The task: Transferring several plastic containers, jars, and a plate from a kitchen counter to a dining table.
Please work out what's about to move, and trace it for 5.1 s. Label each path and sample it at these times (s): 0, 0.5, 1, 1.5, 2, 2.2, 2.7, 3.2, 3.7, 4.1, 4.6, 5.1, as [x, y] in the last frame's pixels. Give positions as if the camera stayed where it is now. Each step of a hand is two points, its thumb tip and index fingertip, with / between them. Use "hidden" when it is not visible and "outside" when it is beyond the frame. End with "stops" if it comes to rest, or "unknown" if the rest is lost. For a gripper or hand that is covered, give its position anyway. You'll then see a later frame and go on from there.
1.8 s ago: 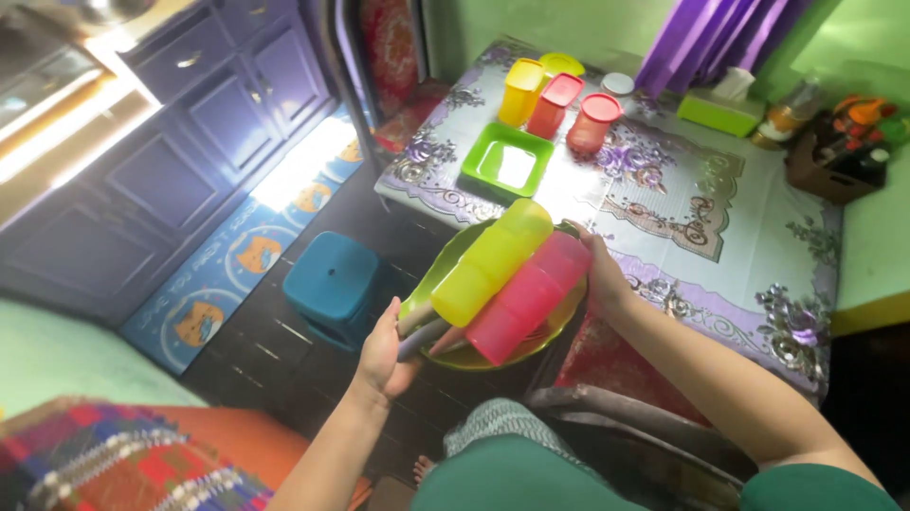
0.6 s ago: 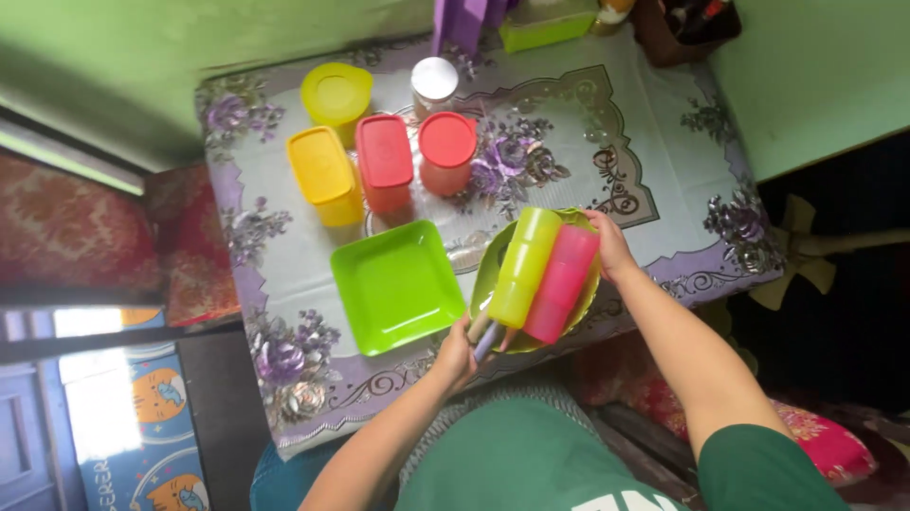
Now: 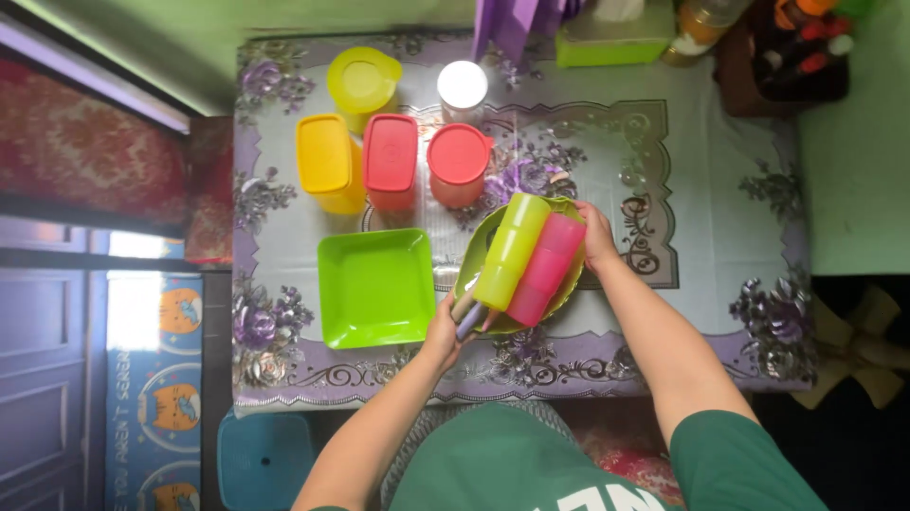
green dish with stacked cups and utensils: [522, 264] [518, 249] [519, 243] [532, 211] stops
left hand: [448, 295]/[464, 283] [449, 277]/[464, 275] [438, 305]/[459, 303] [402, 367]/[416, 365] [372, 374]/[386, 373] [421, 375]/[430, 372] outside outside outside outside outside outside
right hand: [583, 201]/[567, 198] [588, 199]/[573, 192] [577, 245]/[580, 232] [545, 334]/[548, 319] [573, 441]/[579, 421] outside/[688, 500] outside outside outside outside outside outside

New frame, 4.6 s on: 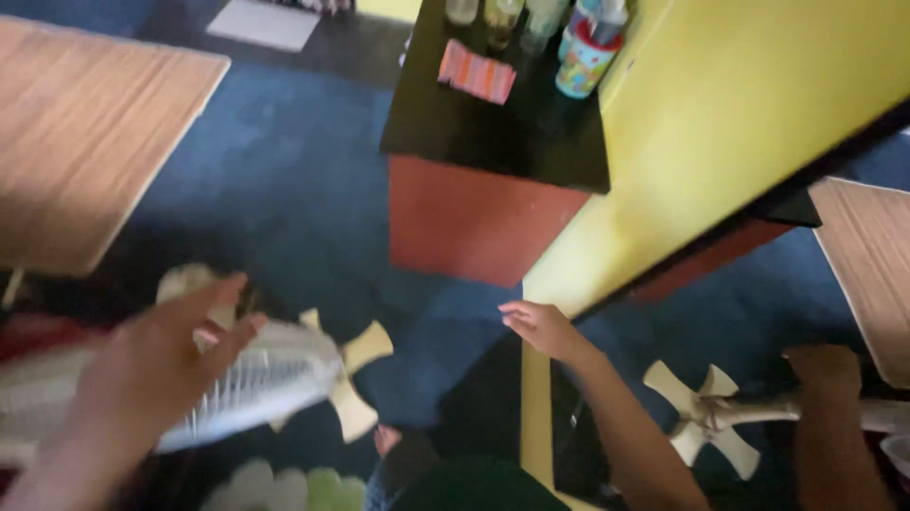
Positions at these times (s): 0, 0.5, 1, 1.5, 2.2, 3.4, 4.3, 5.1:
pink and orange plaid cloth: [476, 72] [476, 72] [476, 72] [435, 68] [345, 17] outside outside hidden
left hand: [261, 325]/[234, 281] [332, 100]/[321, 90] [363, 70]/[353, 71] [370, 82]/[360, 90] [352, 86]/[341, 87] outside outside unknown
right hand: [507, 322]/[501, 310] [476, 155]/[473, 153] [439, 63]/[446, 54] [426, 55]/[424, 50] outside outside outside unknown

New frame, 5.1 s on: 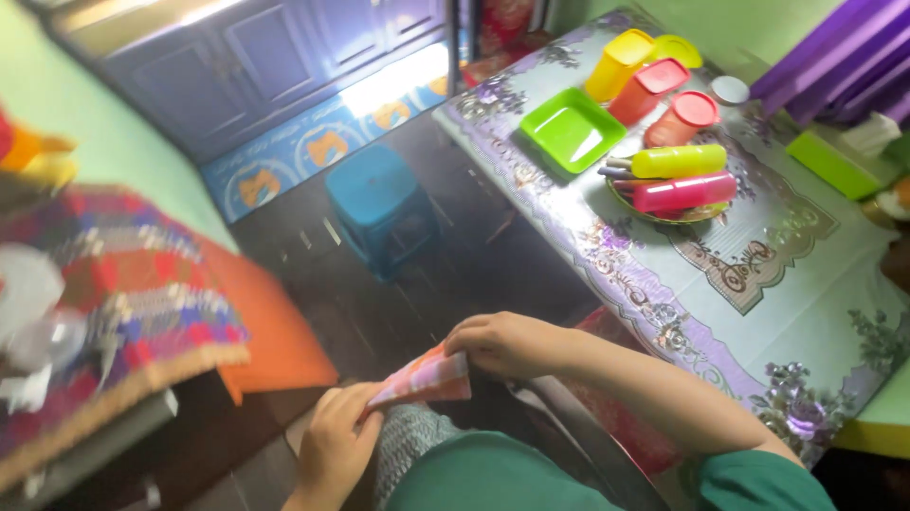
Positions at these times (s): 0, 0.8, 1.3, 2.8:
green dish with stacked cups and utensils: [674, 185] [674, 185] [674, 185] [692, 210]
pink and orange plaid cloth: [424, 379] [500, 120] [525, 35] [561, 85]
left hand: [380, 410]/[381, 385] [474, 110]/[478, 101] [494, 33]/[492, 21] [652, 153]/[656, 149]
right hand: [473, 358]/[448, 352] [504, 154]/[523, 119] [541, 42]/[547, 24] [685, 251]/[685, 259]

